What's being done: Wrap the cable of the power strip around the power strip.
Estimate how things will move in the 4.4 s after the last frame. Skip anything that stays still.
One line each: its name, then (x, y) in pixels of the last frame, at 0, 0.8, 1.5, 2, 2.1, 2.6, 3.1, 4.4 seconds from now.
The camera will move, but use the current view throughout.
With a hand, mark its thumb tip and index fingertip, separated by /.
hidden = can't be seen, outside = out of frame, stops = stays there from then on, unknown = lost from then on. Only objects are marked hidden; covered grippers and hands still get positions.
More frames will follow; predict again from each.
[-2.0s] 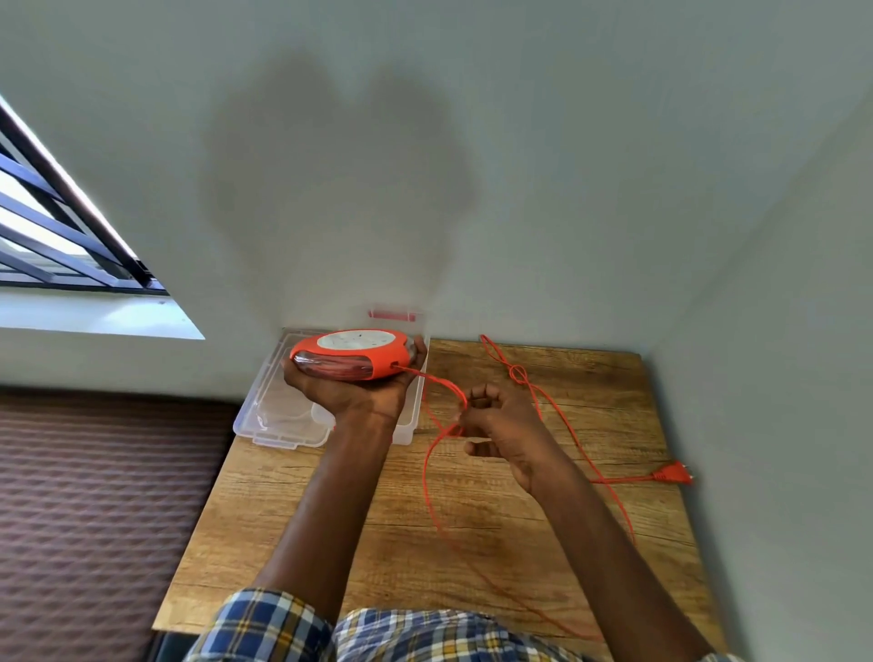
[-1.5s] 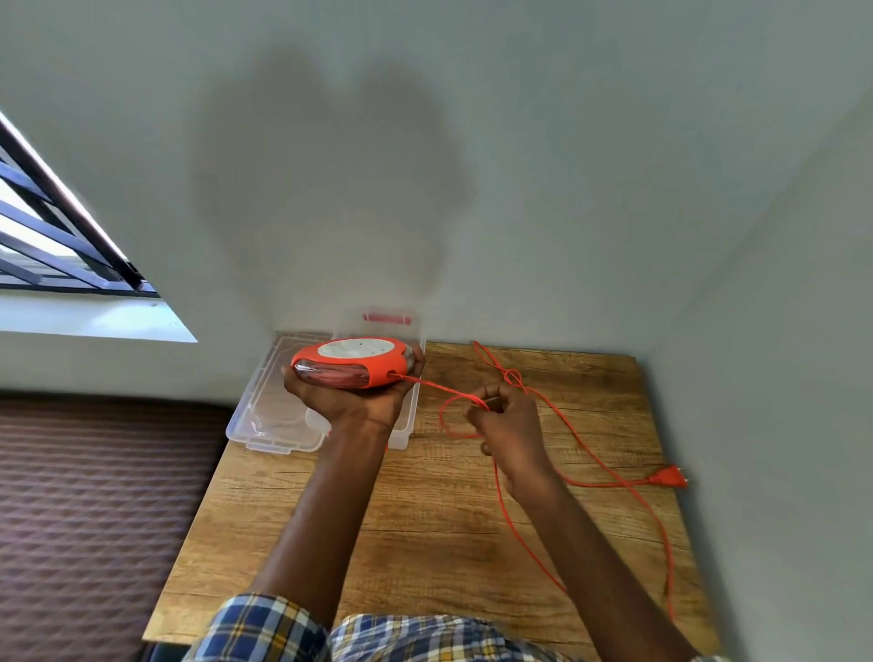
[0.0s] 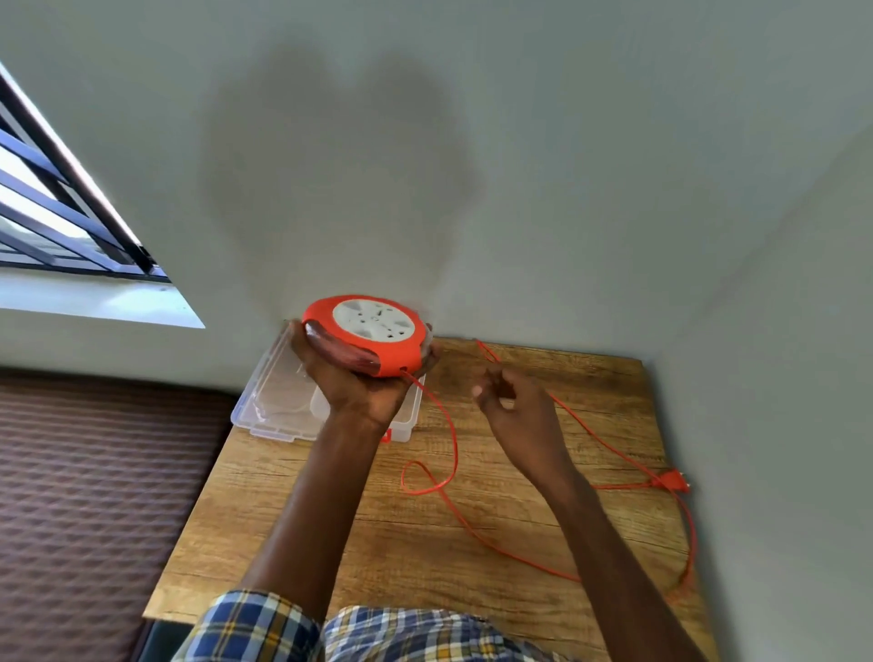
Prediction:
orange round power strip reel with cable: (368, 334) (443, 403) (447, 371) (453, 377) (453, 378) (450, 380) (445, 377) (456, 366)
left hand: (320, 310)/(395, 296) (435, 334)/(481, 378) (433, 303)/(476, 341) (449, 308)/(489, 358) (449, 308)/(489, 358) (438, 309)/(479, 347) (432, 306)/(481, 348) (431, 299)/(482, 326)
right hand: (477, 392)/(472, 376) (466, 432)/(435, 392) (465, 366)/(474, 339) (466, 408)/(458, 358) (459, 407)/(462, 346) (468, 352)/(471, 374) (452, 407)/(460, 341) (453, 389)/(476, 328)

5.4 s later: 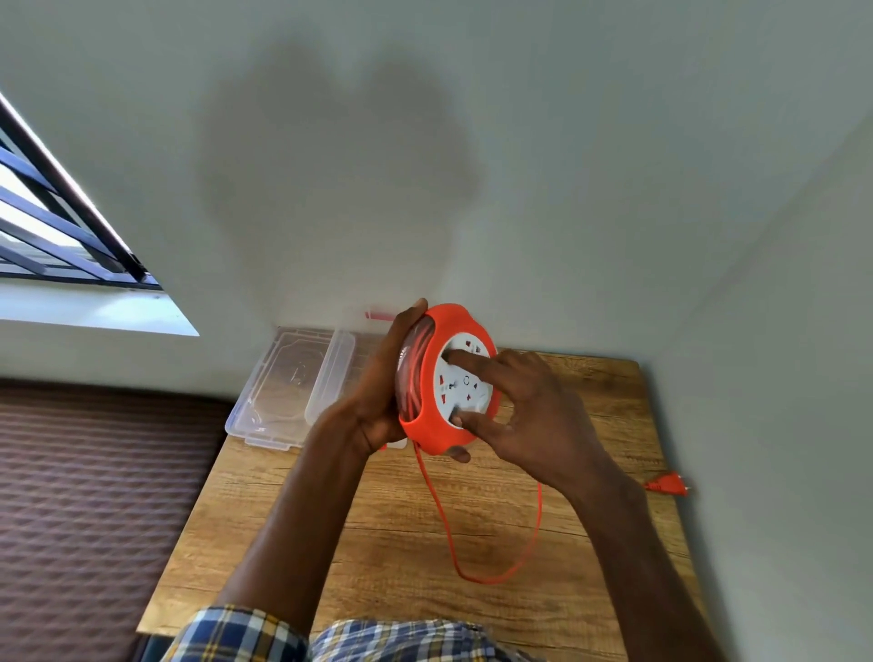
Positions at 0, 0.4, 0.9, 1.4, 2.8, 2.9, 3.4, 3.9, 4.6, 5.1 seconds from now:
orange round power strip reel with cable: (447, 378) (459, 373) (444, 369) (459, 373) (443, 356) (442, 357) (451, 365) (454, 362) (422, 332) (350, 331)
left hand: (424, 305)/(479, 341) (431, 306)/(487, 335) (411, 301)/(469, 327) (433, 305)/(485, 332) (407, 293)/(472, 311) (407, 292)/(471, 311) (416, 300)/(475, 323) (427, 301)/(470, 319) (369, 288)/(451, 292) (310, 316)/(391, 295)
right hand: (457, 412)/(459, 345) (461, 365)/(483, 339) (461, 396)/(468, 333) (463, 355)/(489, 343) (464, 371)/(478, 317) (463, 385)/(468, 322) (458, 397)/(463, 339) (462, 348)/(480, 328) (500, 366)/(505, 354) (466, 388)/(460, 391)

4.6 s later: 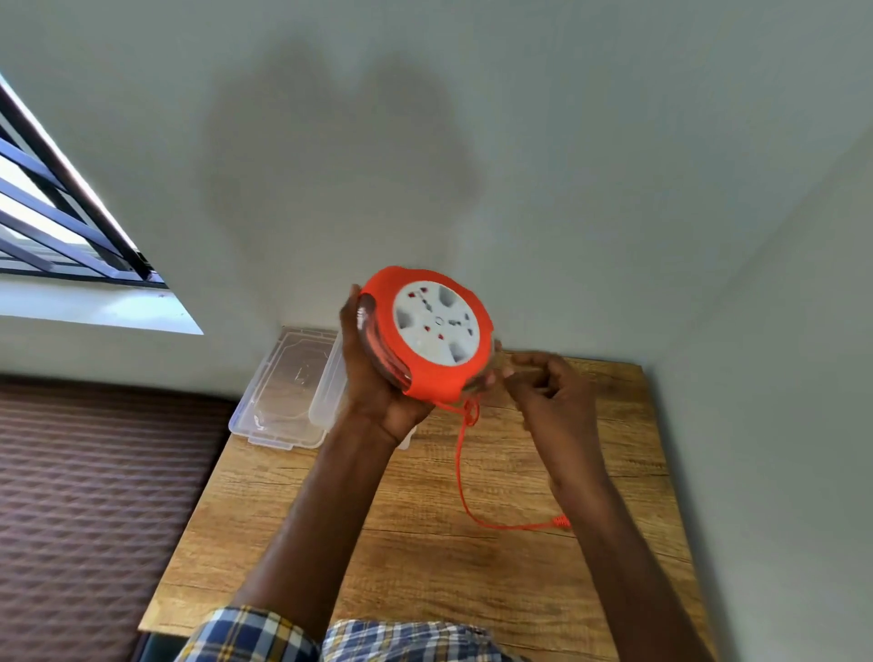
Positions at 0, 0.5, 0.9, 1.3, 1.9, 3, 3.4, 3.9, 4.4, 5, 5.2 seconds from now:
orange round power strip reel with cable: (427, 333) (355, 332) (353, 337) (364, 343) (399, 347) (371, 356) (374, 364) (355, 361) (369, 349) (338, 356) (373, 355)
left hand: (376, 289)/(457, 294) (316, 316)/(396, 296) (319, 325)/(395, 303) (334, 331)/(405, 317) (374, 327)/(431, 321) (344, 338)/(407, 320) (352, 343)/(411, 332) (330, 347)/(385, 327) (333, 335)/(396, 314) (299, 340)/(367, 314) (325, 322)/(402, 317)
right hand: (504, 368)/(510, 356) (470, 390)/(464, 392) (575, 397)/(575, 391) (519, 396)/(546, 371) (476, 381)/(484, 347) (506, 393)/(490, 384) (494, 390)/(478, 398) (572, 383)/(565, 376) (523, 399)/(516, 385) (504, 391)/(510, 414) (482, 370)/(467, 341)

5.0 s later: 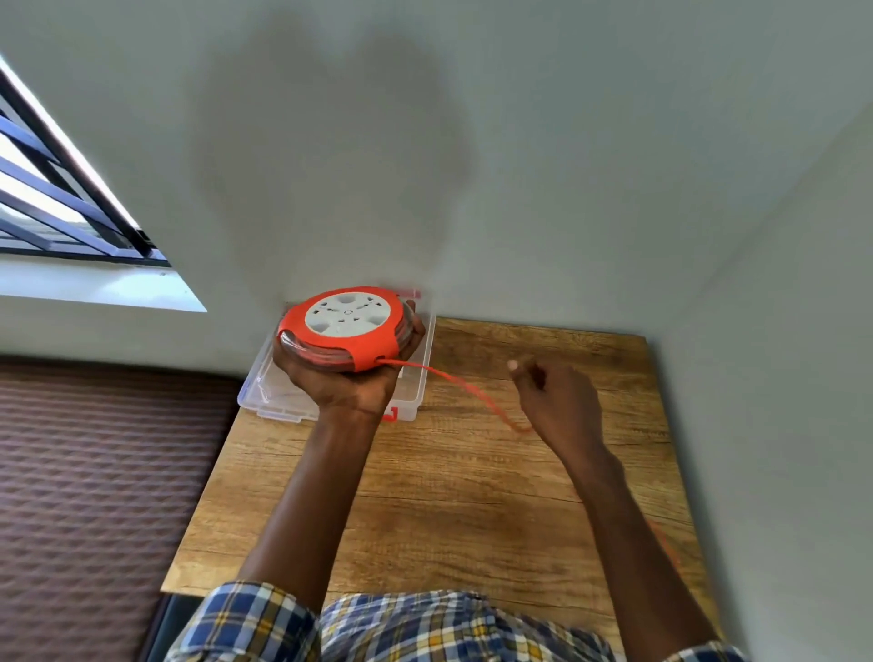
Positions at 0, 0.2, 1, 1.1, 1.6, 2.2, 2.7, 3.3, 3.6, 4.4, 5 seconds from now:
orange round power strip reel with cable: (346, 326) (382, 325) (444, 339) (448, 335) (443, 345) (451, 345) (445, 332) (442, 343) (450, 342) (438, 346) (448, 343)
left hand: (307, 310)/(374, 285) (333, 291)/(410, 286) (422, 275)/(473, 309) (428, 273)/(478, 306) (426, 279)/(482, 316) (429, 279)/(478, 310) (424, 271)/(470, 294) (418, 276)/(475, 308) (433, 279)/(480, 309) (414, 280)/(472, 311) (422, 282)/(472, 306)
right hand: (511, 360)/(518, 383) (491, 337)/(476, 308) (450, 364)/(459, 305) (445, 348)/(472, 300) (455, 355)/(462, 299) (462, 375)/(466, 314) (460, 329)/(469, 304) (459, 376)/(451, 317) (452, 365)/(473, 306) (455, 377)/(451, 321) (444, 342)/(477, 310)

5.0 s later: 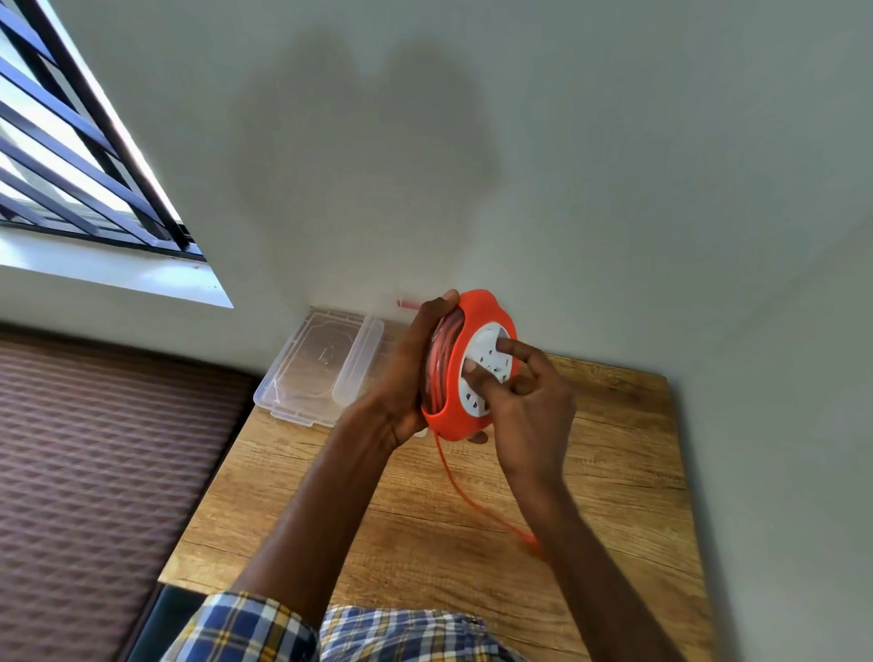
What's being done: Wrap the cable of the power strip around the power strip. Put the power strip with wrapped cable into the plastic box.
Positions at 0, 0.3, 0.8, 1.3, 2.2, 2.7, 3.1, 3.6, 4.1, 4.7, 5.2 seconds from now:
orange round power strip reel with cable: (469, 364) (460, 359) (465, 376) (463, 361) (472, 364) (469, 363) (465, 372) (468, 372) (484, 361) (408, 361) (379, 349)
left hand: (449, 301)/(497, 330) (446, 295)/(496, 332) (458, 307)/(501, 348) (459, 305)/(491, 328) (459, 302)/(503, 333) (451, 303)/(502, 336) (450, 307)/(497, 343) (453, 307)/(498, 343) (441, 326)/(484, 350) (410, 366)/(396, 348) (365, 326)/(377, 347)
right hand: (466, 363)/(501, 334) (472, 356)/(494, 326) (483, 406)/(466, 360) (487, 345)/(482, 346) (467, 389)/(495, 326) (484, 357)/(508, 329) (475, 406)/(477, 346) (469, 400)/(480, 342) (482, 394)/(508, 337) (446, 367)/(461, 339) (364, 400)/(390, 339)

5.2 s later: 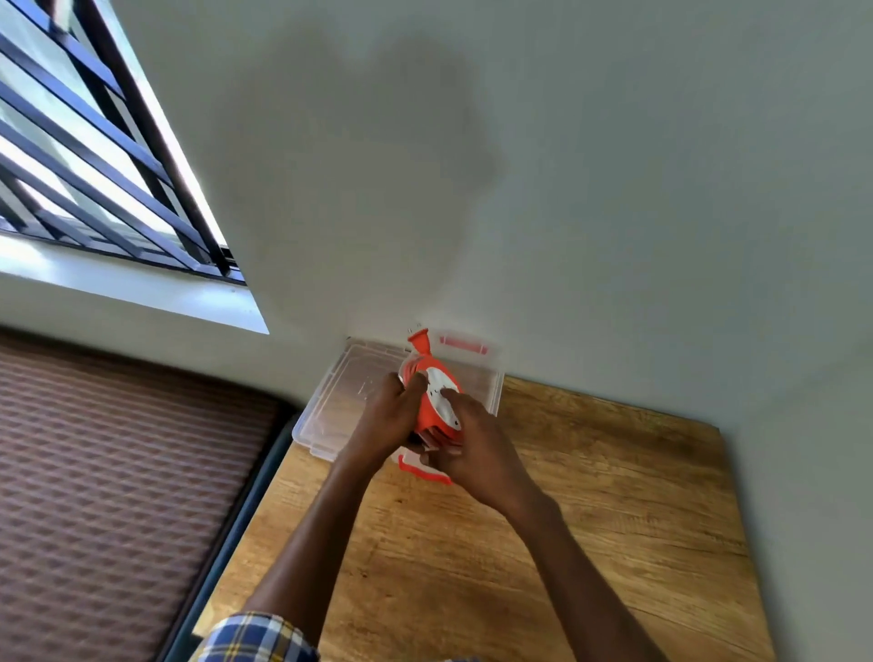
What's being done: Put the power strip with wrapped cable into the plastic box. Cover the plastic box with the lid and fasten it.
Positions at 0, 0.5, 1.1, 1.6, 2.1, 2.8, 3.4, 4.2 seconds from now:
orange round power strip reel with cable: (432, 397) (444, 406) (435, 411) (426, 427) (441, 435) (513, 490) (494, 497) (494, 497)
clear plastic box with red latches: (452, 403) (452, 403) (452, 403) (444, 412) (458, 429) (526, 490) stops
left hand: (420, 373)/(431, 394) (442, 387)/(422, 403) (386, 392)/(386, 386) (376, 396)/(364, 417) (394, 402)/(394, 396) (481, 422)/(488, 404) (379, 404)/(363, 400) (314, 419)/(295, 414)
right hand: (418, 452)/(443, 386) (430, 444)/(448, 403) (434, 439)/(437, 415) (414, 390)/(389, 364) (472, 381)/(450, 357) (587, 477)/(593, 439) (522, 419)/(523, 397) (383, 368)/(407, 347)

